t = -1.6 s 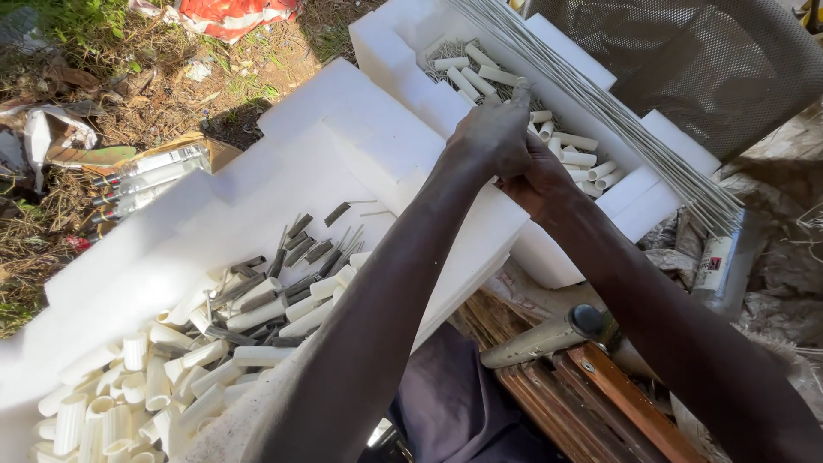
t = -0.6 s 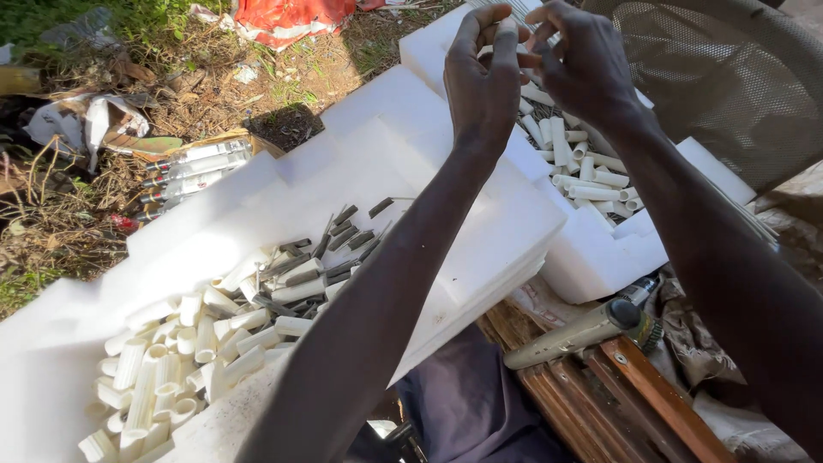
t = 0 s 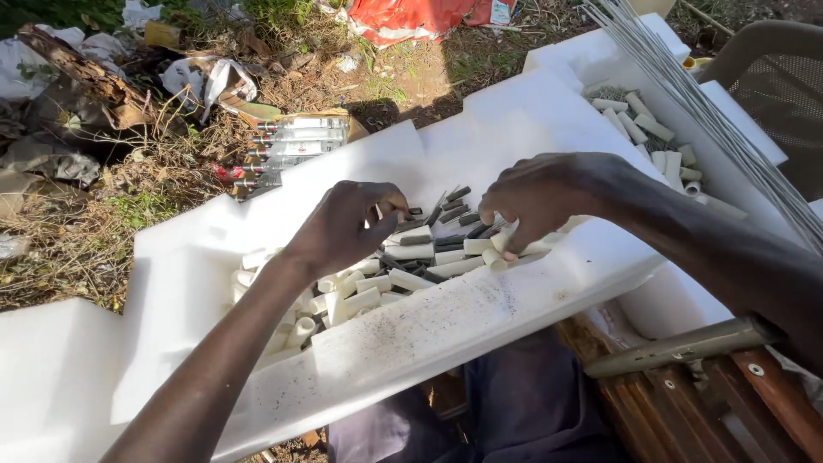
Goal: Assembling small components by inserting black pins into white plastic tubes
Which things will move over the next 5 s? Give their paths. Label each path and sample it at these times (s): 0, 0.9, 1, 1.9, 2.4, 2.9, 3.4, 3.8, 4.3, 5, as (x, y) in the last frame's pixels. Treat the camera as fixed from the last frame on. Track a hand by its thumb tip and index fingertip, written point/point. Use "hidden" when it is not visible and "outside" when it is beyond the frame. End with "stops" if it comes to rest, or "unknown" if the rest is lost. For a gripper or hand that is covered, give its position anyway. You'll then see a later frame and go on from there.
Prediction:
bunch of white plastic tubes: (502, 244) (463, 240) (467, 244) (481, 209) (477, 197) (438, 169) (395, 153) (511, 185) (486, 185) (437, 205)
bunch of white plastic tubes: hidden hidden hidden hidden hidden hidden (401, 208) (372, 186) (399, 235) (378, 198)
left hand: (392, 213)/(409, 209) (426, 254)/(438, 239) (421, 251)/(434, 239) (467, 262)/(470, 225) (446, 236)/(445, 227) (390, 172)/(395, 184) (432, 202)/(436, 216) (397, 181)/(407, 185) (404, 251)/(402, 228) (390, 211)/(380, 201)
right hand: (507, 259)/(492, 223) (456, 245)/(434, 239) (469, 278)/(436, 243) (462, 218)/(448, 203) (453, 199)/(445, 189) (396, 182)/(393, 178) (375, 144)/(361, 139) (498, 186)/(501, 174) (485, 192)/(490, 191) (429, 223)/(423, 213)

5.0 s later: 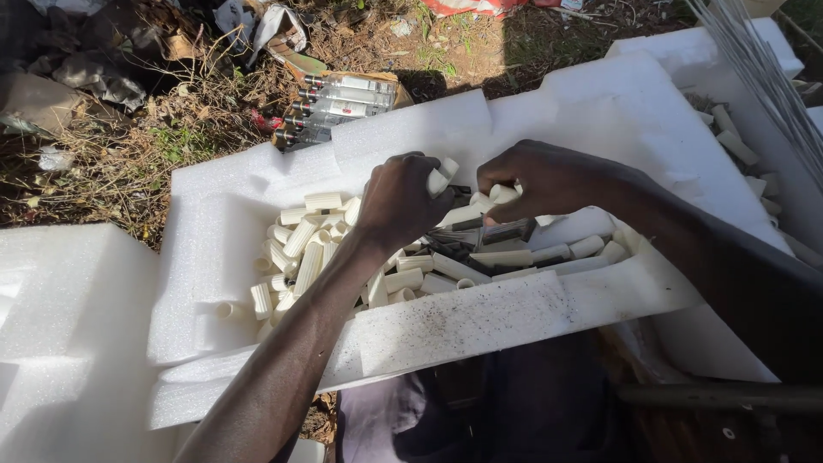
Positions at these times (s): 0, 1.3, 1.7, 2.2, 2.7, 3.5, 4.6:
bunch of white plastic tubes: (502, 195) (368, 268) (408, 232) (477, 169) (483, 197) (469, 214) outside
bunch of white plastic tubes: (440, 177) (298, 85) (335, 126) (360, 173) (378, 181) (403, 193) outside
left hand: (451, 193)/(441, 180) (324, 60)/(330, 86) (361, 134)/(353, 134) (362, 194)/(367, 175) (412, 228)/(426, 211) (404, 212)/(409, 176) outside
right hand: (489, 214)/(484, 201) (360, 291)/(344, 269) (412, 244)/(414, 246) (458, 190)/(449, 186) (487, 218)/(481, 201) (469, 237)/(455, 206) outside

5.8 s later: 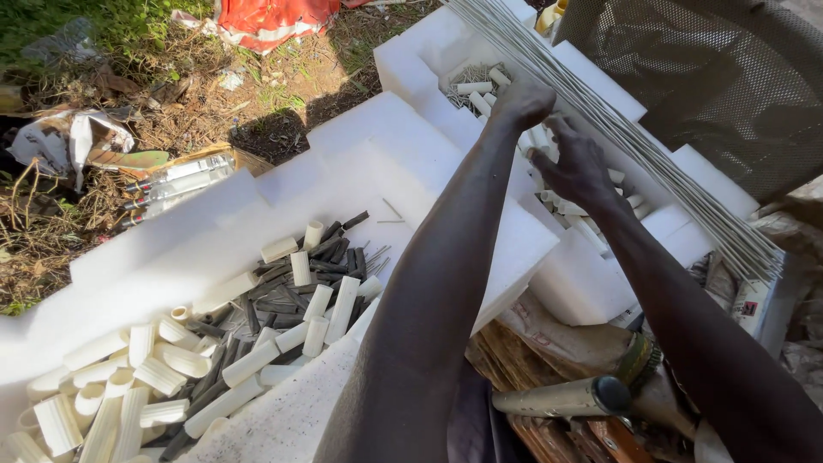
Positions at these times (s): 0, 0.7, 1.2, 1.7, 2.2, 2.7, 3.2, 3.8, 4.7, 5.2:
large white foam tray: (270, 296) (270, 296) (265, 324) (261, 345) (254, 346) (157, 398) stops
bunch of white plastic tubes: hidden hidden hidden hidden hidden hidden (248, 296) (227, 295) (245, 322) (283, 338)
bunch of white plastic tubes: hidden hidden hidden hidden hidden hidden (199, 334) (170, 338) (200, 367) (221, 380)
left hand: (545, 97)/(511, 73) outside (236, 195)/(223, 154) (219, 263)/(184, 239) (175, 301)/(152, 241) (150, 351)/(162, 321) (197, 350)/(202, 307) (182, 355)/(179, 330) (201, 377)/(222, 324) (238, 385)/(246, 358)
right hand: (529, 153)/(539, 119) (498, 128)/(490, 136) (453, 347)/(387, 272) (450, 354)/(388, 292) (290, 253)/(328, 250) (258, 250)/(260, 240) (256, 321)/(234, 273) (222, 310)/(196, 307) (234, 349)/(238, 355) (295, 372)/(258, 355)

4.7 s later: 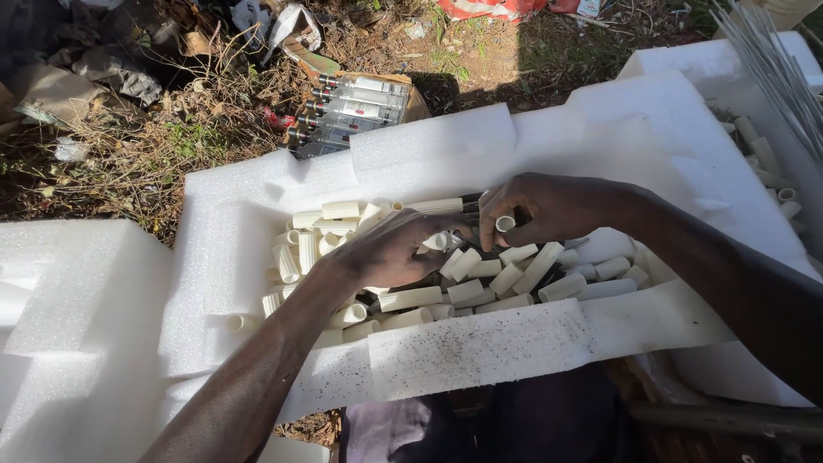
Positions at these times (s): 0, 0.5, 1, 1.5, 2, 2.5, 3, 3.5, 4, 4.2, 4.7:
bunch of white plastic tubes: (505, 224) (506, 255) (497, 261) (477, 264) (494, 241) (467, 271) (492, 238) (477, 261) (499, 183) (487, 189) (509, 198)
bunch of white plastic tubes: (440, 240) (454, 260) (438, 233) (430, 224) (410, 201) (408, 255) (434, 272) (399, 202) (398, 185) (399, 187) (405, 199)
left hand: (437, 249)/(474, 216) (471, 270)/(478, 254) (454, 245)/(462, 227) (445, 237)/(447, 211) (450, 212)/(457, 198) (421, 271)/(425, 249) (431, 298)/(437, 270) (424, 213)/(422, 208) (427, 185)/(424, 173) (421, 177)/(418, 175) (432, 209)/(434, 202)
right hand: (485, 240)/(480, 247) (508, 287)/(471, 258) (499, 284)/(453, 246) (482, 274)/(438, 248) (491, 258)/(471, 244) (478, 291)/(446, 264) (485, 235)/(493, 234) (455, 291)/(436, 238) (496, 173)/(465, 170) (484, 141)/(470, 204) (474, 171)/(463, 183)

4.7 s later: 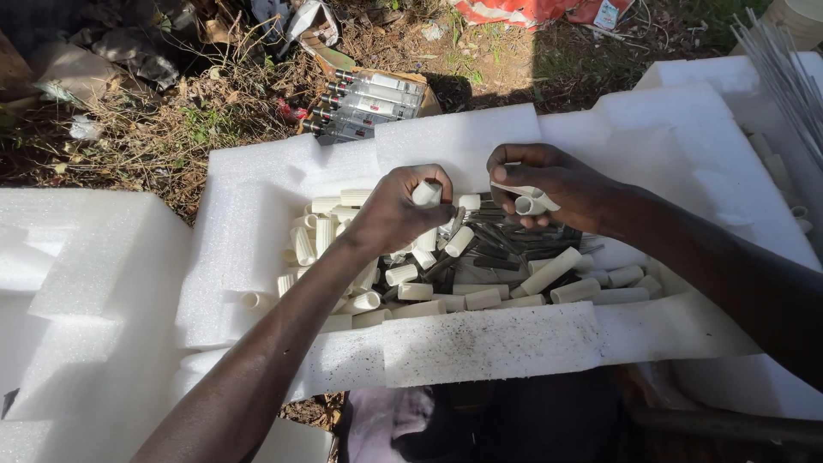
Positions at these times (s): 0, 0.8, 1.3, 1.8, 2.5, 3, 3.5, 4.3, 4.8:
bunch of white plastic tubes: (530, 201) (509, 196) (531, 177) (529, 187) (526, 163) (535, 161) (528, 170) (521, 168) (685, 79)
bunch of white plastic tubes: (427, 195) (458, 233) (462, 143) (497, 129) (509, 145) (528, 154) (523, 164) (515, 168) (680, 79)
left hand: (452, 208)/(455, 201) (469, 253)/(457, 236) (489, 133)/(482, 126) (516, 117)/(516, 104) (530, 128)/(529, 117) (505, 112)/(532, 87) (477, 112)/(510, 90) (463, 118)/(504, 101) (569, 191)/(582, 181)
right hand: (497, 172)/(484, 184) (499, 204)/(511, 195) (500, 146)/(490, 166) (521, 123)/(500, 122) (544, 97)/(501, 156) (543, 104)/(502, 150) (517, 131)/(497, 114) (504, 137)/(483, 136) (705, 34)/(651, 35)

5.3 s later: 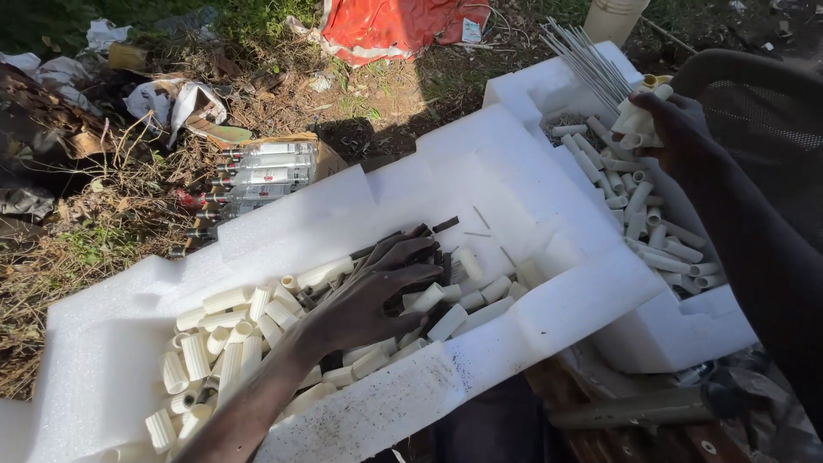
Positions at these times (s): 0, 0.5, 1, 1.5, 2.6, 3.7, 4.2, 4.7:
white plastic tube: (424, 301) (425, 289) (404, 284) (400, 281) hidden hidden hidden hidden
bunch of white plastic tubes: hidden hidden hidden (462, 265) (403, 184) (418, 277) (419, 251) (432, 290)
left hand: (428, 316)/(442, 271) (427, 305)/(441, 271) (416, 297)/(417, 277) (404, 289)/(411, 265) (421, 278)/(416, 240) (299, 305)/(319, 269) (336, 312)/(337, 274) (327, 288)/(323, 283)
right hand: (630, 94)/(634, 98) (608, 166)/(590, 151) (542, 136)/(538, 130) (466, 271)/(454, 259) (403, 155)/(384, 165) (395, 273)/(392, 280) (379, 257)/(386, 267) (423, 314)/(399, 289)

